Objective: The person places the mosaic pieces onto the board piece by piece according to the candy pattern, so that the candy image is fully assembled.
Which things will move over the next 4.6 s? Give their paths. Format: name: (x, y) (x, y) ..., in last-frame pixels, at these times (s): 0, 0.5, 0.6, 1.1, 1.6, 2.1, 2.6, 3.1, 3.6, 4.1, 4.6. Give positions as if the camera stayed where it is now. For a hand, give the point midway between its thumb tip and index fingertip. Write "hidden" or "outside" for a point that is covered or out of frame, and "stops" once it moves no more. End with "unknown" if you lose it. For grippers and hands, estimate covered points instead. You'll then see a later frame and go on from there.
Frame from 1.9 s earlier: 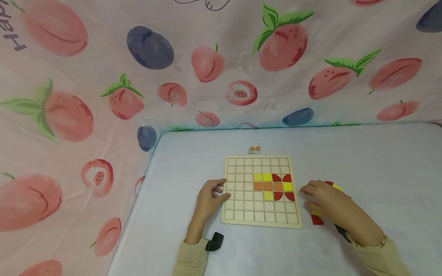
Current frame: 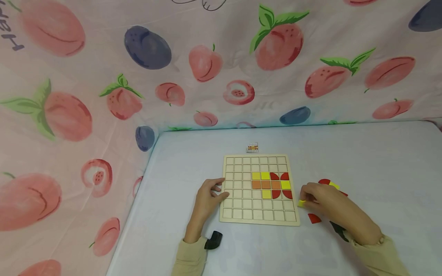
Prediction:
yellow square tile: (302, 203) (286, 198) (283, 197) (270, 194) (261, 192) (257, 193) stops
right hand: (302, 205) (288, 199) (286, 198) (273, 193) (262, 190) (258, 191) (258, 193) (260, 192) (270, 189) (286, 188) (300, 186)

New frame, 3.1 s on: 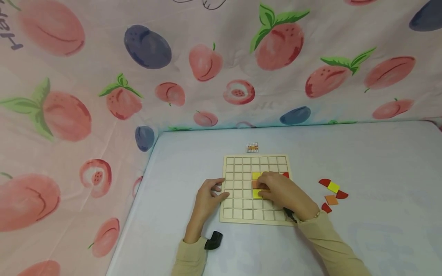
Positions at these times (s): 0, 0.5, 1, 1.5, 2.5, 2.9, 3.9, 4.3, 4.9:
red quarter-circle tile: (325, 182) (325, 182) (325, 182) (324, 182) (324, 182) (325, 182) (300, 177) (287, 175) (267, 175)
right hand: (260, 192) (271, 189) (287, 187) (300, 185) (321, 186) (322, 186) (296, 181) (285, 179) (267, 177)

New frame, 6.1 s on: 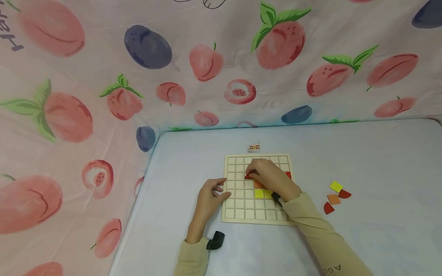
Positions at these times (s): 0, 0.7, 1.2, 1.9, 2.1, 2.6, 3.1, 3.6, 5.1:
right hand: (248, 176) (250, 176) (253, 175) (273, 180) (280, 182) (296, 186) (310, 191) (323, 196) (327, 201)

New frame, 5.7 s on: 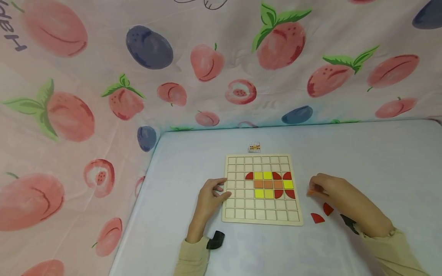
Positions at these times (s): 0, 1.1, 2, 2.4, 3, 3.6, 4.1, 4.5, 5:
orange square tile: (313, 192) (279, 185) (258, 182) (251, 183) stops
right hand: (311, 196) (279, 187) (258, 182) (249, 183) (249, 183) (250, 184) (252, 183) (261, 182) (275, 183)

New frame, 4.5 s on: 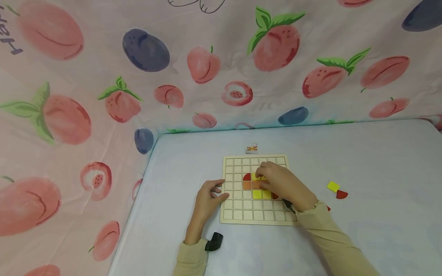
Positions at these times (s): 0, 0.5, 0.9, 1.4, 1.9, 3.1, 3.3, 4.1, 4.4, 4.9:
red quarter-circle tile: (315, 218) (315, 218) (315, 218) (315, 218) (315, 218) (315, 215) (316, 212) (312, 206) (304, 203) (291, 198)
right hand: (258, 182) (272, 184) (284, 190) (295, 196) (303, 207) (310, 216) (312, 216) (307, 207) (299, 204) (287, 199)

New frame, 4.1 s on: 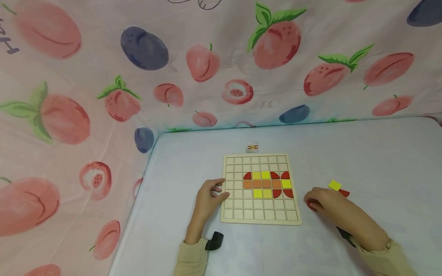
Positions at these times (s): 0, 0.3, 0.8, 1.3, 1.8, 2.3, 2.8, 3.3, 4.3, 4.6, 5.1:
red quarter-circle tile: (314, 205) (305, 203) (291, 198) (276, 192) (263, 190) (251, 192) (249, 192) stops
right hand: (308, 206) (300, 204) (288, 198) (272, 193) (259, 191) (250, 192) (246, 192) (246, 194) (250, 193) (258, 191) (275, 193)

